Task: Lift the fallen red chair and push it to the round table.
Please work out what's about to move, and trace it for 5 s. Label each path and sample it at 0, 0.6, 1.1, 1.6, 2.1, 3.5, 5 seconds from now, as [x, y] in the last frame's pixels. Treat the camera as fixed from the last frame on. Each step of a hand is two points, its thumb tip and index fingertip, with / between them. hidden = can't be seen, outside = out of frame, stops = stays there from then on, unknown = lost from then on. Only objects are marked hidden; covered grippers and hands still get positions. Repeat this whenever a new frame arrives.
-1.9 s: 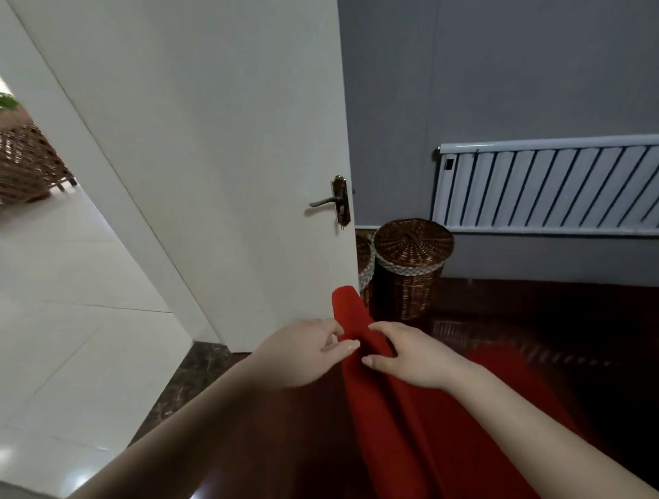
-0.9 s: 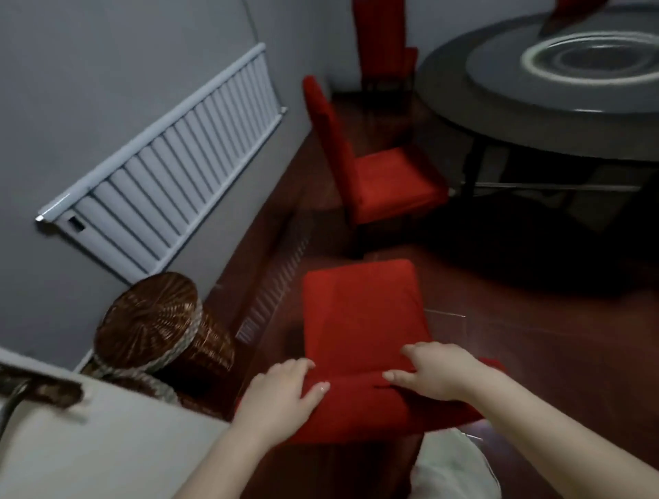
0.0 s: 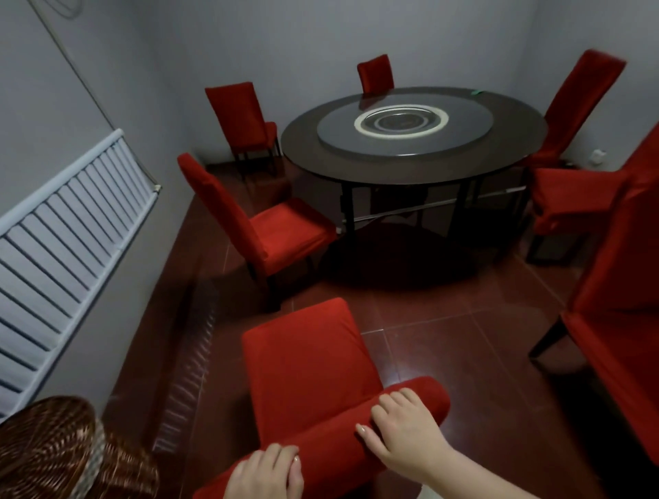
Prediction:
red fabric-covered chair: [319, 412] [366, 399] [400, 380] [400, 342] [393, 296] [379, 236] [431, 206]
left hand: [295, 458]/[293, 454] [340, 428]/[340, 423] [376, 396]/[375, 396] [381, 336]/[374, 344] [374, 276]/[368, 285] [361, 207]/[355, 217] [523, 151]/[514, 159]
right hand: [361, 422]/[385, 426] [419, 418]/[438, 435] [458, 386]/[470, 405] [454, 329]/[463, 346] [437, 272]/[444, 286] [407, 202]/[412, 211] [621, 158]/[653, 162]

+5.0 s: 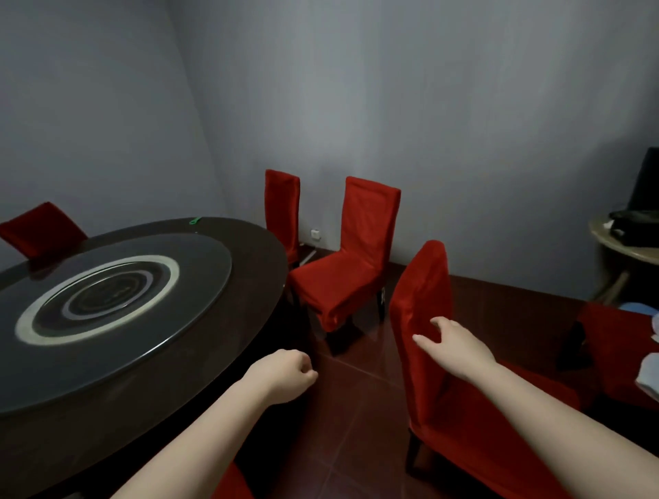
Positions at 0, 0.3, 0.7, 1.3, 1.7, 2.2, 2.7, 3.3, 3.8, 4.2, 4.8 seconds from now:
red fabric-covered chair: [448, 396] [448, 396] [448, 396] [453, 368] [455, 371] [453, 372] [413, 355] [384, 372] [383, 398] [391, 396] [414, 397]
left hand: [315, 369]/[308, 378] [362, 315]/[356, 323] [388, 268]/[382, 275] [413, 255]/[418, 257] [426, 266]/[433, 266] [432, 270]/[429, 278] [388, 280]/[380, 291] [370, 339]/[349, 355] [383, 365]/[364, 381] [400, 356]/[384, 371] [438, 368]/[435, 393]
right hand: [413, 331]/[431, 316] [423, 297]/[442, 290] [405, 286]/[431, 289] [388, 284]/[425, 283] [396, 298]/[422, 286] [385, 314]/[409, 304] [387, 335]/[395, 313] [417, 386]/[416, 359] [456, 389]/[439, 367] [469, 387]/[437, 357] [505, 373]/[463, 354]

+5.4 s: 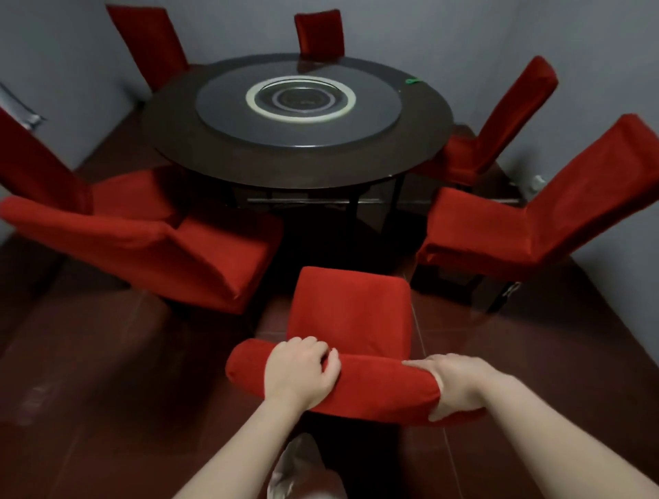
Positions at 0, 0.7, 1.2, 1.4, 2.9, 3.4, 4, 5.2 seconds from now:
red fabric-covered chair: [350, 355] [357, 334] [365, 301] [372, 288] [377, 246] [396, 243] stops
left hand: [333, 349]/[320, 364] [343, 310]/[330, 327] [379, 264]/[366, 277] [399, 250]/[390, 264] [409, 187]/[398, 198] [643, 160]/[632, 157] outside outside/[646, 137]
right hand: [428, 418]/[397, 358] [415, 340]/[439, 333] [441, 265]/[456, 265] [455, 243]/[468, 242] [515, 200]/[513, 182] outside outside outside

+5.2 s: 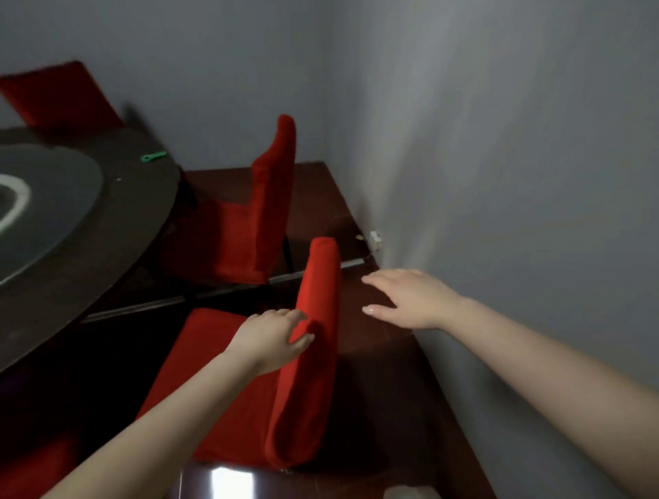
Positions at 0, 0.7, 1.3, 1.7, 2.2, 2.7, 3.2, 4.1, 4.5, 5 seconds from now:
red fabric-covered chair: [273, 376] [266, 366] [272, 372] [245, 368] [203, 346] [186, 337] [189, 330] stops
left hand: [313, 331]/[306, 313] [302, 351]/[306, 374] [288, 374]/[291, 402] [224, 370]/[225, 396] [169, 328]/[171, 352] [126, 316]/[126, 339] [157, 241]/[150, 257] [287, 129]/[274, 136] [275, 141]/[264, 151] [274, 147]/[277, 159]
right hand: [362, 304]/[360, 272] [311, 300]/[314, 292] [311, 309]/[327, 304] [264, 308]/[281, 305] [205, 270]/[222, 272] [171, 267]/[193, 265] [191, 219]/[190, 210] [302, 117]/[298, 114] [281, 130]/[276, 129] [278, 138]/[283, 140]

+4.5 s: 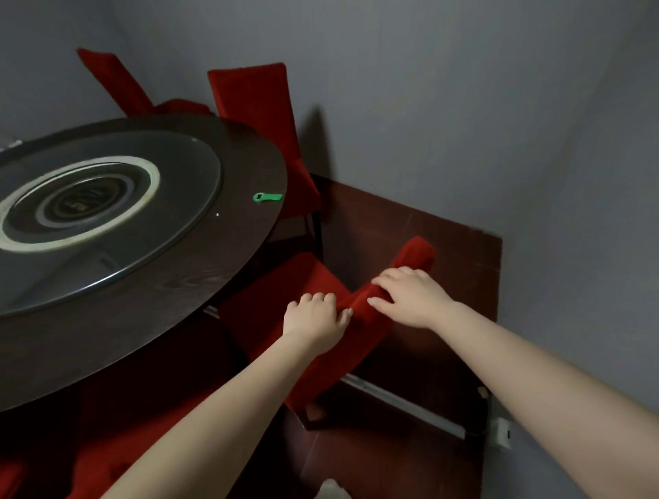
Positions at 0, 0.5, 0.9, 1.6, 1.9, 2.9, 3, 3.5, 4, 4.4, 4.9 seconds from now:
red fabric-covered chair: [329, 329] [329, 321] [331, 301] [326, 247] [321, 245] hidden hidden hidden hidden hidden hidden
left hand: [349, 308]/[330, 305] [346, 311]/[342, 332] [338, 277]/[337, 295] [337, 205]/[336, 219] [324, 201]/[324, 214] [363, 120]/[357, 126] [365, 113]/[360, 118] [341, 83]/[332, 84] [316, 64]/[304, 57] [302, 50]/[287, 42] [277, 55]/[259, 53]
right hand: [368, 297]/[371, 278] [370, 288]/[383, 287] [361, 260]/[374, 258] [345, 188]/[354, 190] [335, 188]/[342, 187] [398, 90]/[388, 87] [399, 84]/[389, 81] [365, 72]/[355, 63] [330, 59]/[320, 49] [318, 54]/[304, 44] [283, 44]/[269, 37]

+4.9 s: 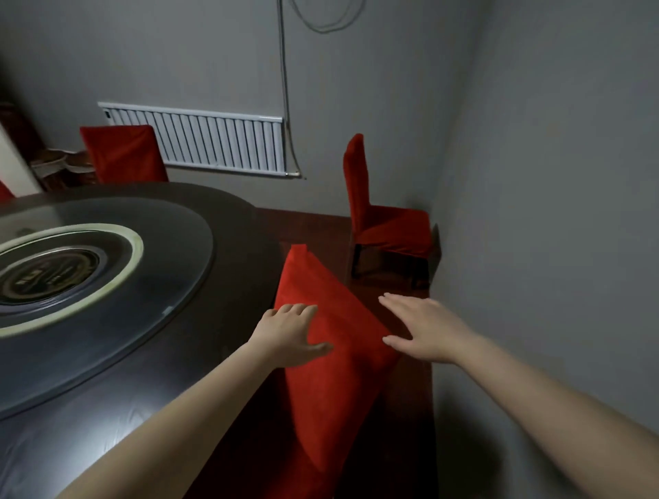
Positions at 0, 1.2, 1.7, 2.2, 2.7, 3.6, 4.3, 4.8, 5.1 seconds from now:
red fabric-covered chair: [324, 381] [324, 381] [310, 356] [340, 338] [318, 325] [344, 251] hidden hidden hidden
left hand: [332, 343]/[316, 300] [298, 325]/[260, 342] [373, 303]/[355, 328] [371, 321]/[352, 335] [325, 323]/[310, 335] [326, 205]/[312, 206] [368, 162]/[361, 156] [342, 155]/[339, 150] [339, 134]/[340, 131]
right hand: [382, 335]/[378, 291] [292, 308]/[268, 309] [313, 291]/[310, 290] [355, 279]/[365, 280] [328, 275]/[335, 277] [341, 193]/[335, 194] [387, 154]/[385, 155] [369, 143]/[374, 139] [353, 133]/[364, 136]

